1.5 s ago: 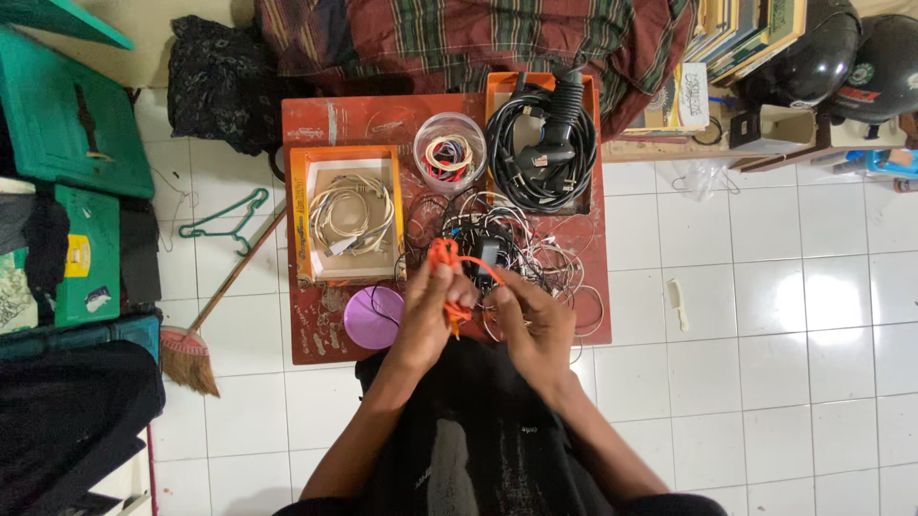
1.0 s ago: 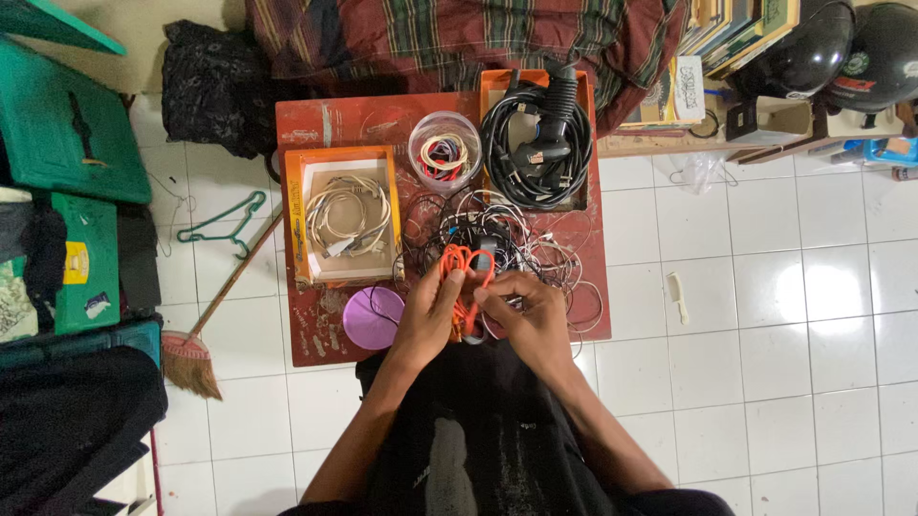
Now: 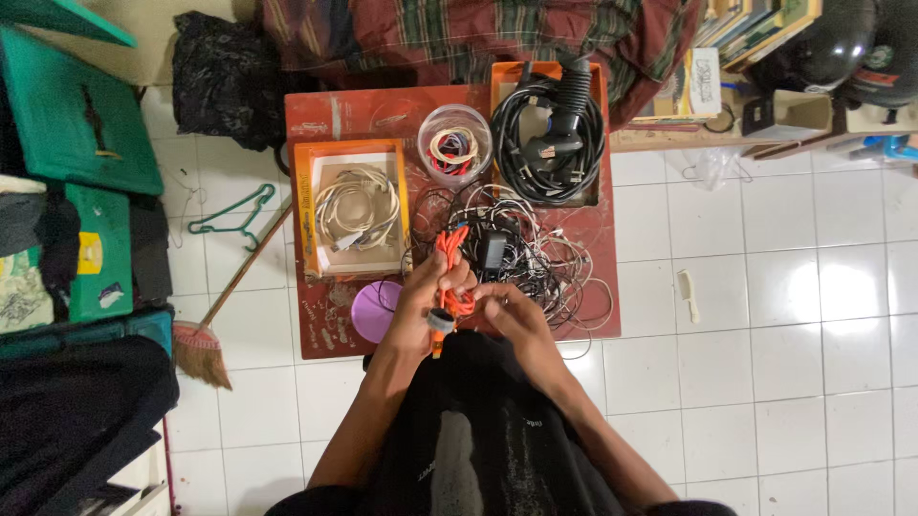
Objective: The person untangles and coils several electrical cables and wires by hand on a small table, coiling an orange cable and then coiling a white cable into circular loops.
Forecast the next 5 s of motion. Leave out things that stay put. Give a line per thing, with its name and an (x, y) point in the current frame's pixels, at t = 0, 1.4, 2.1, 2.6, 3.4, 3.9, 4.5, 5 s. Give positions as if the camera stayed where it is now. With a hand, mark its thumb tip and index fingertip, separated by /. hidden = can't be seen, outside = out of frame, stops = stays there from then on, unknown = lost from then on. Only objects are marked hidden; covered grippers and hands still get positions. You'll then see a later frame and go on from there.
orange cable: (452, 280) (448, 260) (453, 258) (451, 250) (452, 252) (462, 262) (433, 267) (416, 244)
gray velcro strap: (440, 322) (470, 312) hidden hidden hidden hidden (450, 275) (433, 242)
left hand: (437, 253)/(455, 263) (442, 256)/(453, 255) (453, 261)/(463, 265) (449, 253)/(449, 254) (436, 253)/(451, 264) (472, 264)/(481, 264) (429, 251)/(445, 264) (408, 248)/(438, 232)
right hand: (488, 299)/(479, 296) (467, 325)/(468, 301) (466, 296)/(469, 284) (467, 279)/(466, 271) (459, 276)/(456, 274) (474, 298)/(481, 290) (469, 295)/(472, 284) (434, 287)/(444, 265)

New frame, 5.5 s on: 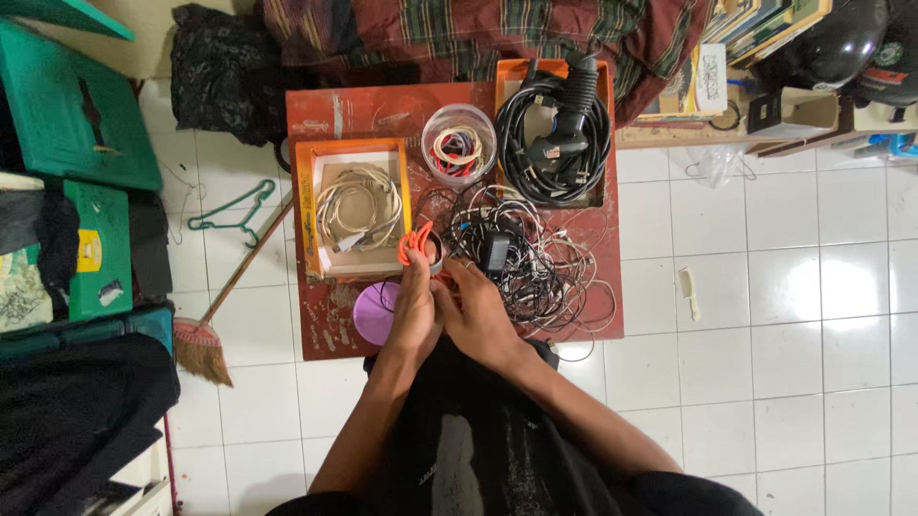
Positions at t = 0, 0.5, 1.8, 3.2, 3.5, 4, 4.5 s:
orange cable: (417, 248) (454, 264) (529, 272) (457, 322) (459, 314) (498, 303) (484, 321)
gray velcro strap: (435, 251) hidden (489, 303) (471, 302) (467, 298) (470, 298) (459, 299)
left hand: (407, 252)/(434, 238) (417, 266)/(424, 217) (498, 313)/(500, 303) (468, 298)/(472, 289) (466, 295)/(470, 282) (464, 300)/(468, 285) (461, 297)/(461, 289)
right hand: (437, 284)/(439, 263) (462, 287)/(457, 294) (549, 284)/(534, 296) (494, 327)/(481, 298) (506, 327)/(480, 294) (491, 315)/(483, 309) (494, 335)/(480, 309)

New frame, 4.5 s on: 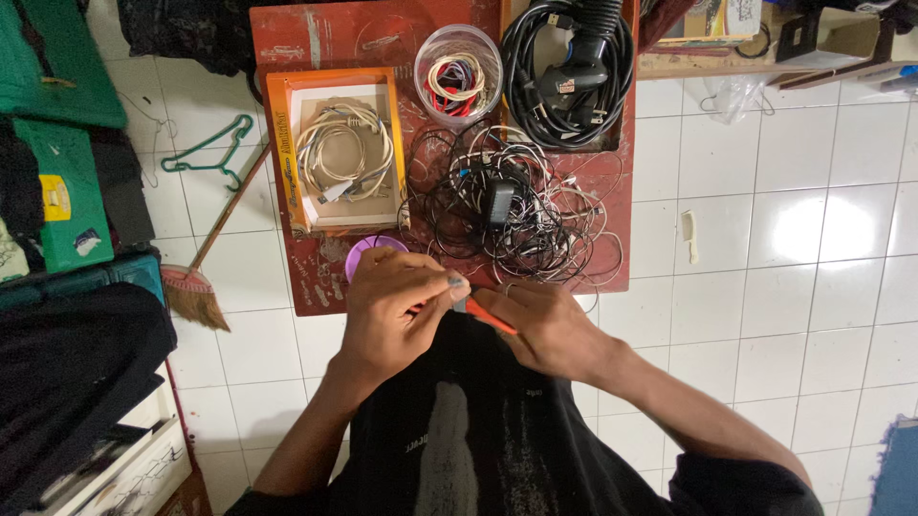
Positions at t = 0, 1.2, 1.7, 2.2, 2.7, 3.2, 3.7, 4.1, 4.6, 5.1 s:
orange cable: (485, 314) (475, 314) (466, 306) (475, 288) (471, 265) (480, 258) (470, 248) (469, 255) (452, 253) (443, 249)
gray velcro strap: (458, 292) (462, 302) (462, 295) (462, 290) (466, 266) (481, 260) (468, 249) (469, 256) (449, 254) (438, 248)
left hand: (459, 290)/(459, 281) (463, 309)/(466, 295) (466, 305)/(468, 288) (471, 305)/(465, 275) (443, 277)/(445, 258) (455, 274)/(445, 255) (437, 258)/(434, 246) (439, 257)/(439, 231) (416, 247)/(419, 235) (403, 243)/(403, 245)
right hand: (495, 325)/(480, 297) (485, 326)/(477, 305) (495, 308)/(478, 290) (495, 291)/(493, 245) (508, 262)/(496, 251) (530, 241)/(521, 247) (540, 230)/(499, 226) (535, 228)/(502, 245) (512, 245)/(513, 256) (518, 253)/(501, 251)

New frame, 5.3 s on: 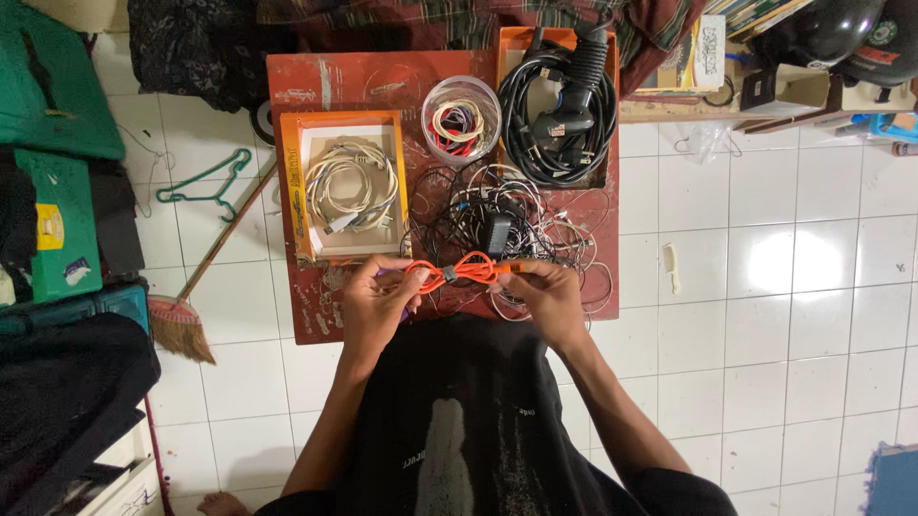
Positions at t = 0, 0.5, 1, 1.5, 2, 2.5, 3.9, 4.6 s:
orange cable: (453, 272) (463, 247) (459, 120) (447, 132) (456, 128) (467, 122) stops
coiled white cable: (350, 186) (350, 186) (350, 186) (350, 186) (350, 186) (350, 186) (449, 215) (502, 220)
gray velcro strap: (449, 272) (463, 248) hidden hidden hidden hidden hidden hidden
left hand: (422, 274)/(415, 269) (436, 237)/(434, 227) (460, 192)/(449, 153) (451, 192)/(449, 172) (437, 208)/(438, 193) (371, 243)/(371, 229) (453, 261)/(467, 248) (488, 190)/(498, 183)
right hand: (507, 281)/(499, 268) (485, 253)/(470, 240) (470, 108)/(465, 109) (455, 109)/(452, 111) (471, 126)/(462, 127) (521, 97)/(517, 83) (498, 238)/(485, 228) (543, 202)/(530, 196)

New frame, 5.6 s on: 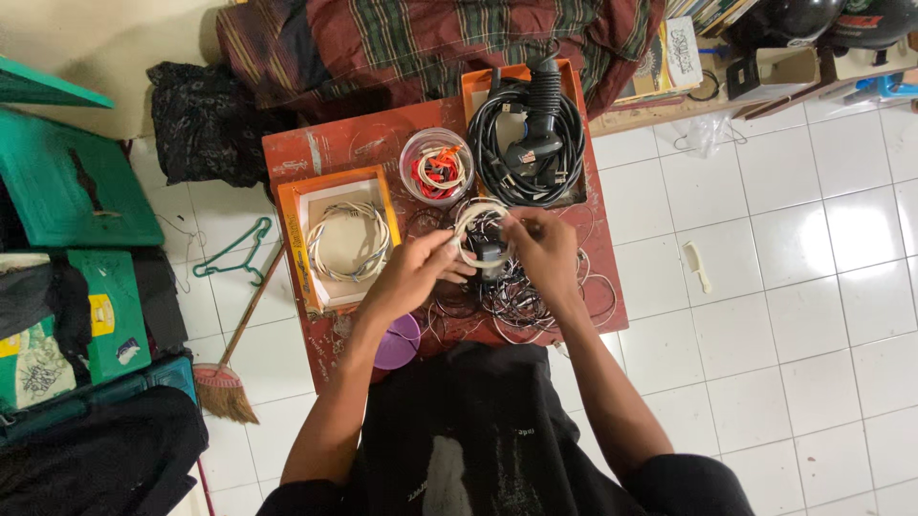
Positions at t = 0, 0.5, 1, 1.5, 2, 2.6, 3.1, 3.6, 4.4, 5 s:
coiled white cable: (483, 234) (455, 161) (441, 152) (444, 155) (444, 157) (441, 159) stops
left hand: (454, 245)/(468, 237) (428, 164)/(439, 168) (431, 149)/(423, 150) (420, 154)/(428, 143) (427, 158)/(440, 153) (421, 184)/(441, 154) (424, 181)/(441, 165) (434, 174)/(440, 174) (407, 170)/(419, 170) (386, 143)/(397, 131)
right hand: (509, 219)/(505, 223) (475, 177)/(460, 179) (450, 161)/(447, 150) (445, 175)/(448, 184) (444, 185)/(449, 187) (440, 189)/(449, 185) (442, 192)/(457, 174) (444, 194)/(452, 174) (444, 189)/(451, 174) (451, 188)/(441, 179)

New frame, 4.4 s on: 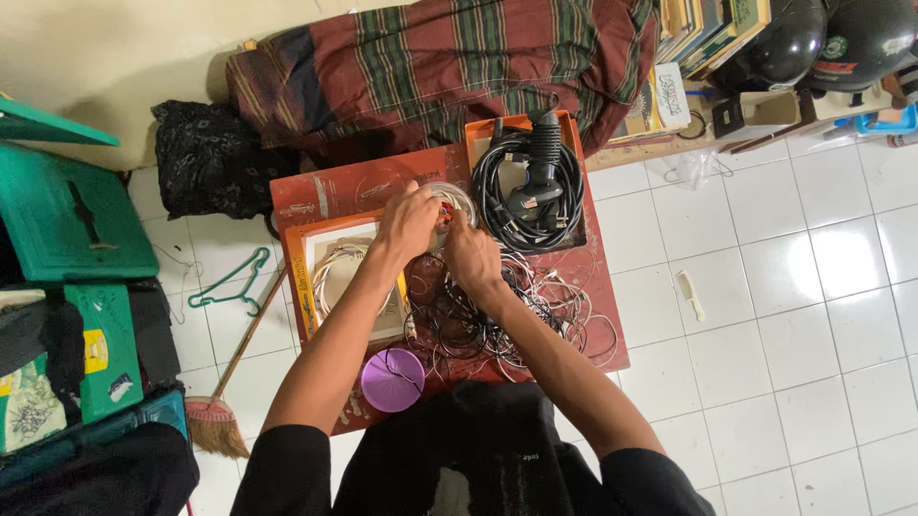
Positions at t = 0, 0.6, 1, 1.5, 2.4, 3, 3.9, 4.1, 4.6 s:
tangle of black and white cables: (516, 307) (516, 307) (516, 307) (516, 307) (503, 298) (504, 305) (505, 297) (501, 294) (539, 296)
left hand: (415, 212)/(427, 212) (399, 195)/(410, 182) (430, 267)/(434, 240) (415, 275)/(426, 242) (459, 355)/(442, 321) (471, 351)/(471, 349) (485, 358)/(455, 337) (486, 358)/(459, 337) (480, 346)/(446, 322)
right hand: (452, 233)/(460, 218) (461, 236)/(452, 227) (443, 259)/(451, 253) (450, 224)/(431, 195) (532, 307)/(531, 293) (487, 397)/(478, 384) (516, 240)/(510, 230) (513, 247)/(509, 230) (584, 215)/(583, 229)

